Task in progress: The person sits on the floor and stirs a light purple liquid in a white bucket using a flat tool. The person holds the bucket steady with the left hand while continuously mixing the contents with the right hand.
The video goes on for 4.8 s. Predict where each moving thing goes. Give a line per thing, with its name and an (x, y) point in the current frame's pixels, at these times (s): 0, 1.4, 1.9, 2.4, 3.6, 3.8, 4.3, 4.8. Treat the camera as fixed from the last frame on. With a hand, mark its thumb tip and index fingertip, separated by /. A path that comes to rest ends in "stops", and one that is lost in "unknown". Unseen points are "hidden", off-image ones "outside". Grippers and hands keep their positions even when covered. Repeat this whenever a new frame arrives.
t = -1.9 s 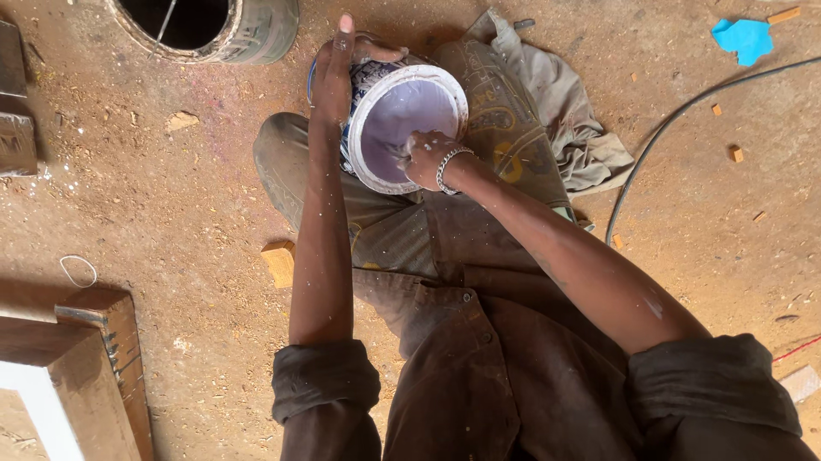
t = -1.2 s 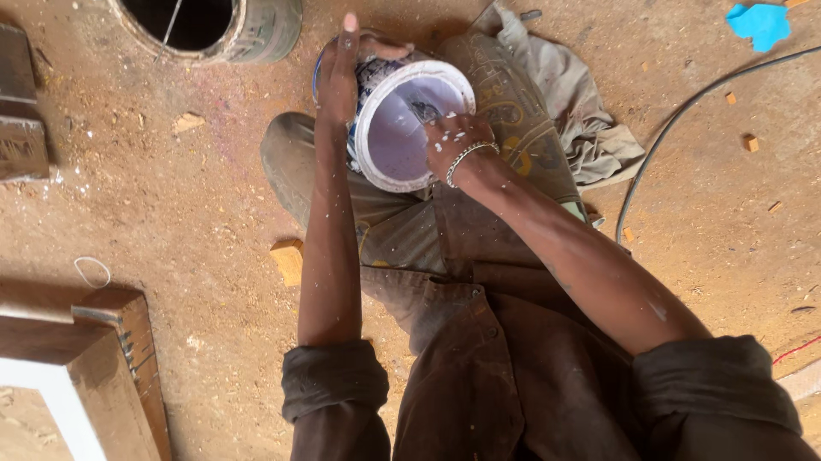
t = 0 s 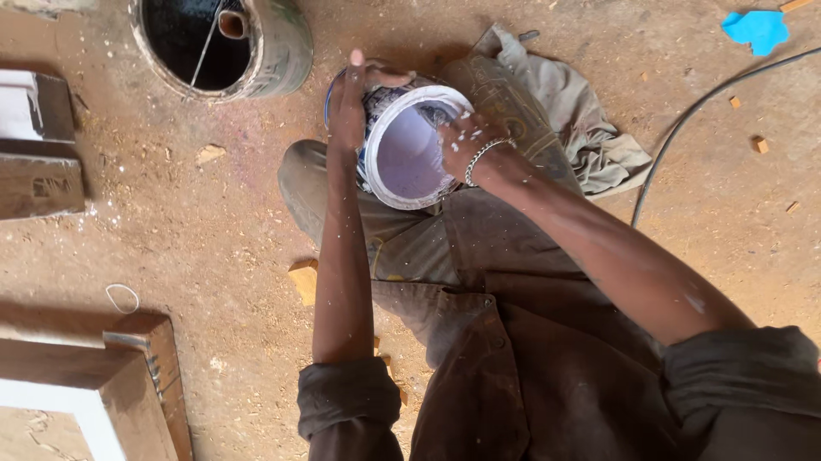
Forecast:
white paint bucket with blue label: (407, 140) (408, 142) (412, 143) (412, 141) (423, 123) (415, 123) (415, 134) (421, 133)
flat stirring tool: (436, 118) (407, 167) (430, 124) (407, 168) (415, 165) (419, 149) (408, 173) (400, 167)
left hand: (351, 54)/(397, 77) (349, 58)/(401, 81) (357, 55)/(399, 77) (354, 59)/(400, 81) (355, 48)/(400, 78) (339, 53)/(388, 79) (345, 71)/(389, 92) (353, 67)/(399, 93)
right hand: (451, 149)/(452, 131) (419, 170)/(408, 166) (445, 155)/(447, 139) (425, 192)/(430, 173) (430, 163)/(415, 161) (433, 153)/(418, 151) (413, 181)/(412, 180) (404, 172)/(390, 177)

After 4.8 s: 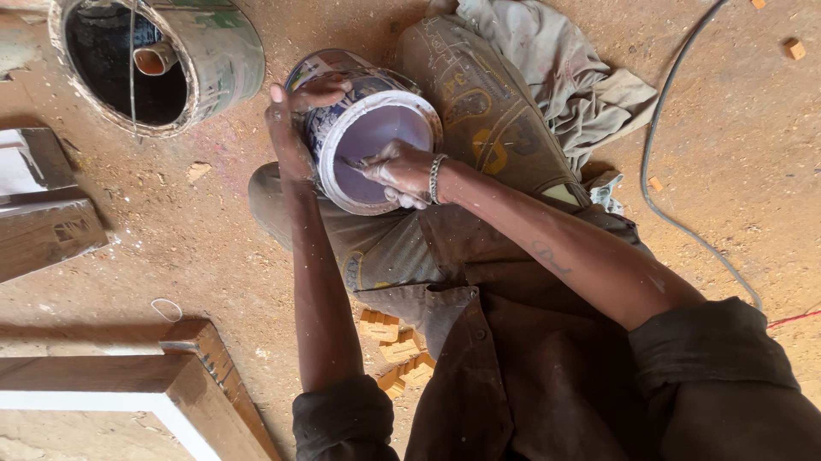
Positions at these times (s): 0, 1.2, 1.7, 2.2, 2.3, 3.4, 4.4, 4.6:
white paint bucket with blue label: (368, 136) (365, 156) (364, 155) (372, 152) (375, 147) (380, 122) (362, 145) (365, 146)
flat stirring tool: (364, 166) (393, 157) (387, 185) (379, 179) (386, 174) (400, 112) (393, 166) (391, 171)
left hand: (272, 87)/(337, 95) (274, 95)/(337, 96) (273, 102)/(333, 100) (288, 110)/(338, 105) (288, 109)/(335, 107) (307, 93)/(343, 96) (294, 109)/(335, 106) (295, 107)/(336, 106)
right hand: (367, 173)/(358, 177) (406, 181)/(406, 165) (383, 196)/(399, 193) (381, 190)/(388, 170) (400, 189)/(405, 170) (404, 137)/(405, 136) (403, 181)/(408, 170) (403, 183)/(407, 173)

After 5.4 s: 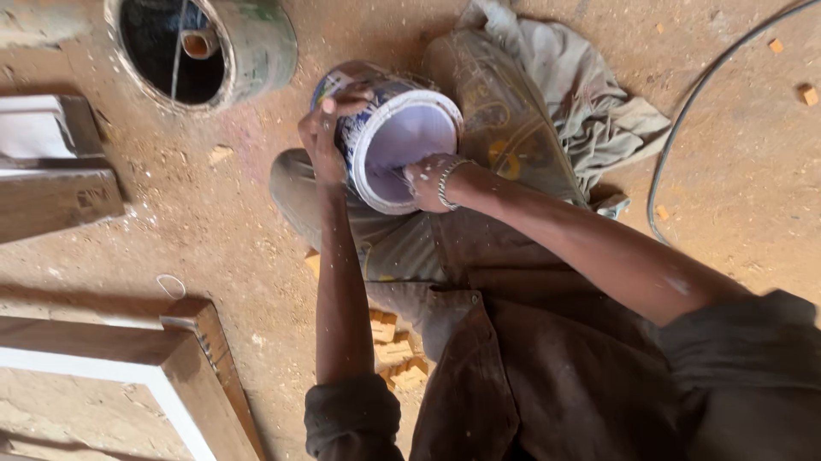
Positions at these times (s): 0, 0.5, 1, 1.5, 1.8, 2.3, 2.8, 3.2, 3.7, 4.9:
white paint bucket with blue label: (394, 138) (391, 138) (388, 144) (384, 150) stops
flat stirring tool: (402, 173) (414, 144) (422, 178) (414, 165) (413, 205) (444, 233) (453, 232) (452, 220) (466, 206) (448, 154)
right hand: (417, 194)/(421, 180) (436, 176)/(432, 155) (438, 208)/(437, 198) (442, 199)/(440, 180) (424, 222)/(437, 223) (478, 253)/(465, 225) (488, 243)/(460, 221) (492, 229)/(458, 207) (499, 201)/(476, 200) (477, 169)/(461, 156)

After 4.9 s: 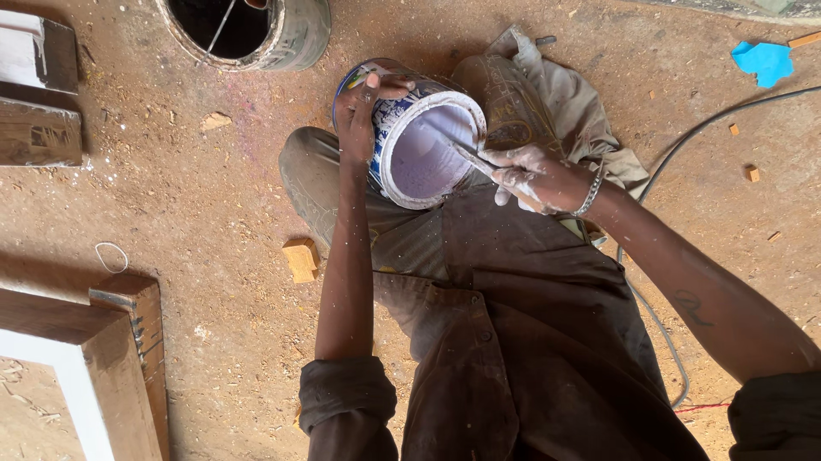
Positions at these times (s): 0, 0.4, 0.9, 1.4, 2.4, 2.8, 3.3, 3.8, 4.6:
flat stirring tool: (472, 158) (461, 153) (437, 133) (435, 141) (432, 172) (421, 172) (438, 150) (436, 143) (430, 136)
right hand: (499, 174)/(482, 162) (496, 187)/(469, 154) (445, 166)/(447, 165) (444, 180)/(447, 173) (456, 186)/(465, 167) (434, 185)/(434, 167) (456, 171)/(454, 164) (447, 179)/(448, 169) (438, 159)/(437, 149)

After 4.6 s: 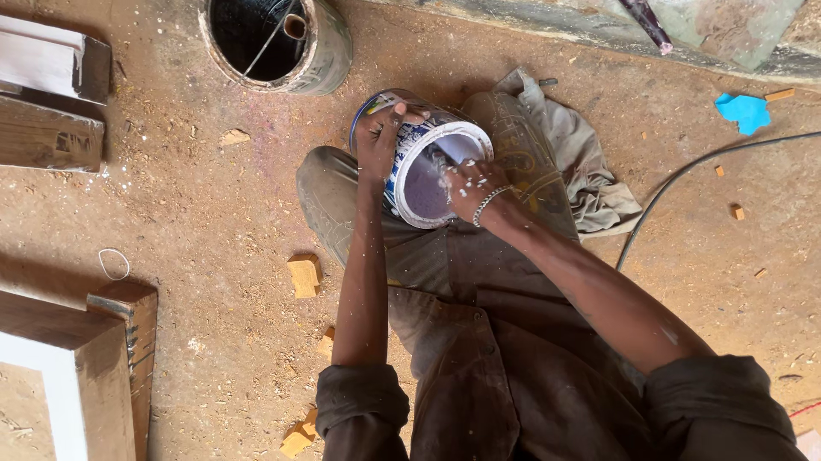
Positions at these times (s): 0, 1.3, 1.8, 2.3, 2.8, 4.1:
white paint bucket with blue label: (426, 161) (434, 168) stops
flat stirring tool: (441, 161) (438, 193) (435, 193) (458, 159) (452, 172) (430, 198)
right hand: (448, 183)/(447, 174) (450, 213)/(452, 197) (455, 220)/(451, 220) (470, 194)/(465, 189) (459, 208)/(451, 195) (440, 211)/(441, 209)

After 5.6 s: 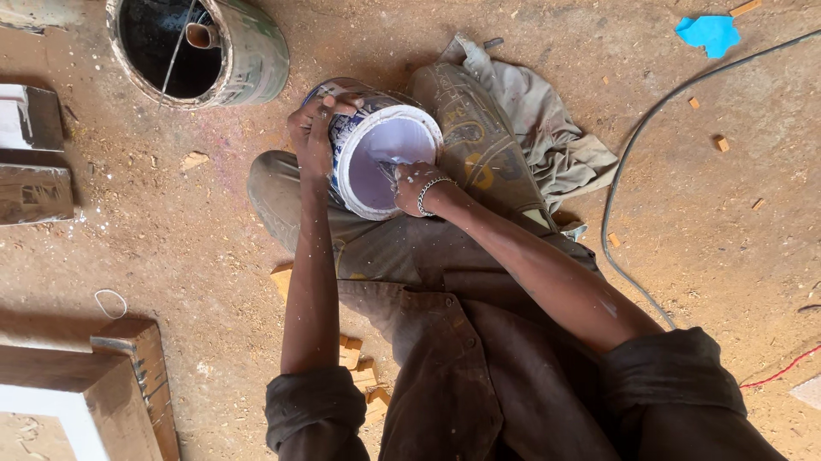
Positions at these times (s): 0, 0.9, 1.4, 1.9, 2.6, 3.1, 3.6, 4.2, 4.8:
flat stirring tool: (389, 173) (382, 185) (380, 178) (371, 176) (370, 171) (383, 168) (371, 168) (386, 155) (384, 152)
right hand: (399, 190)/(404, 172) (381, 187)/(389, 199) (387, 178)/(377, 179) (380, 190)/(374, 190) (386, 192)/(383, 190) (391, 188)/(391, 186) (390, 187)/(386, 186) (404, 183)/(403, 184) (396, 176)/(388, 172)

